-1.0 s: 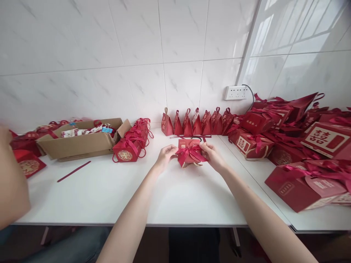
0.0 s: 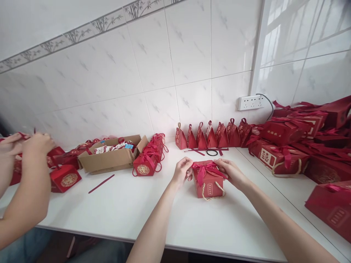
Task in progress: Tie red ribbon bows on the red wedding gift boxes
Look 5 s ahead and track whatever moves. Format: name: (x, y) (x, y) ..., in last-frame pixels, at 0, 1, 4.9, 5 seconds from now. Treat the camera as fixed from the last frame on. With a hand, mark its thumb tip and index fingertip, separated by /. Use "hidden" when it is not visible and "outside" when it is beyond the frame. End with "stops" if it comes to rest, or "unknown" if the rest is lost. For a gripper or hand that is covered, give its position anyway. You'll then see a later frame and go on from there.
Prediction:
red hexagonal gift box with gold rope handle: (208, 180) (208, 178) (128, 177) (128, 178)
left hand: (194, 161)/(190, 165) (197, 161)/(192, 156) (142, 187)/(111, 182) (154, 189)/(132, 177)

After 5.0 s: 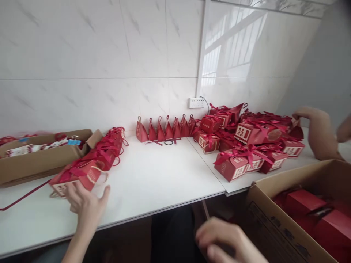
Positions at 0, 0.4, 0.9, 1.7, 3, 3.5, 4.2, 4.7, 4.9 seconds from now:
red hexagonal gift box with gold characters on lid: (230, 165) (229, 163) (208, 158) (160, 153) (168, 150) (164, 150) stops
left hand: (110, 182)/(81, 175) (162, 164)/(162, 156) (162, 165)/(165, 162) (151, 148)/(153, 146) (162, 158)/(158, 163) (157, 150)/(156, 150) (155, 150)/(155, 152) (153, 157)/(156, 151) (156, 152)/(156, 152)

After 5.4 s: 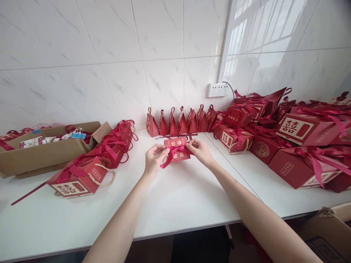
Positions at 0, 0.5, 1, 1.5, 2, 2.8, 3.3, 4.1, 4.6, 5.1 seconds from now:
red hexagonal gift box with gold characters on lid: (177, 150) (177, 150) (177, 150) (175, 150) (174, 152) (175, 156) (173, 159) (159, 149) (124, 155) (124, 155)
left hand: (170, 149)/(166, 151) (168, 153)/(168, 150) (170, 150)/(168, 148) (167, 148)/(164, 148) (168, 148)/(164, 148) (165, 150)/(162, 149) (165, 148)/(161, 147) (173, 157)/(171, 151) unknown
right hand: (185, 144)/(191, 148) (185, 144)/(190, 148) (185, 144)/(190, 148) (184, 145)/(190, 150) (183, 145)/(190, 152) (184, 147)/(189, 152) (187, 144)/(187, 149) (175, 156)/(176, 146) unknown

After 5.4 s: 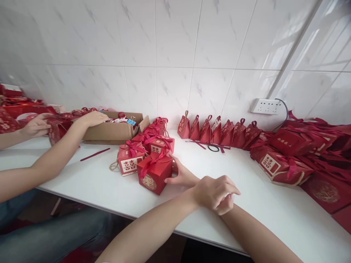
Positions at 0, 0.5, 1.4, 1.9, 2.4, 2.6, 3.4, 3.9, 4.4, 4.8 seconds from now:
red cube gift box with round gold emblem: (155, 173) (176, 167) (214, 156) (217, 159) (217, 159) (218, 160) (216, 164) (215, 164) (220, 165) (236, 168)
left hand: (231, 197)/(242, 197) (227, 191)/(238, 191) (203, 150)/(200, 152) (207, 154)/(204, 158) (208, 155)/(205, 159) (208, 156)/(205, 159) (198, 146)/(196, 151) (178, 137)/(177, 141) (180, 124)/(180, 129) (241, 82)/(236, 95)

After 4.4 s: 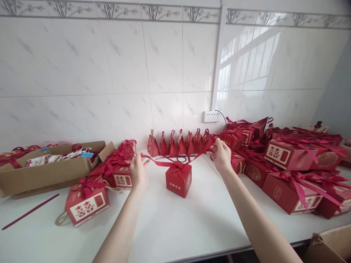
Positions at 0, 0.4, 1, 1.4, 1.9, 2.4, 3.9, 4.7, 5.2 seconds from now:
red cube gift box with round gold emblem: (179, 179) (179, 182) (184, 228) (182, 226) (186, 240) stops
left hand: (139, 150)/(142, 153) (170, 114)/(172, 122) (145, 165)/(141, 168) (176, 211)/(171, 203) (173, 235)/(161, 244) (165, 224)/(157, 225) (154, 217)/(151, 225) (170, 228)/(160, 226) (167, 226)/(156, 232)
right hand: (215, 137)/(215, 143) (181, 113)/(182, 121) (217, 145)/(220, 165) (194, 222)/(199, 210) (199, 220)/(195, 208) (199, 208)/(208, 223) (205, 224)/(215, 229) (203, 226)/(210, 231) (208, 229)/(215, 232)

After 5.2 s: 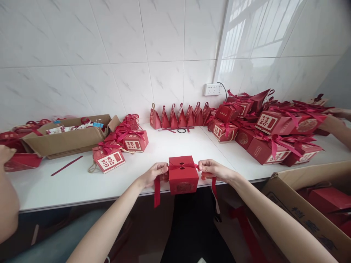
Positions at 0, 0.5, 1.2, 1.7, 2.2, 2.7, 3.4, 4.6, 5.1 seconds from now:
left hand: (170, 168)/(163, 173) (171, 167)/(166, 174) (171, 168)/(171, 162) (174, 159)/(169, 162) (177, 151)/(173, 156) (175, 154)/(175, 155) (177, 162)/(178, 165) (181, 157)/(184, 164) (181, 157)/(185, 161)
right hand: (199, 168)/(204, 172) (187, 160)/(186, 167) (181, 157)/(179, 154) (180, 158)/(178, 156) (181, 160)/(177, 160) (181, 157)/(186, 158) (182, 160)/(186, 160) (190, 156)/(185, 158) (188, 162)/(183, 162)

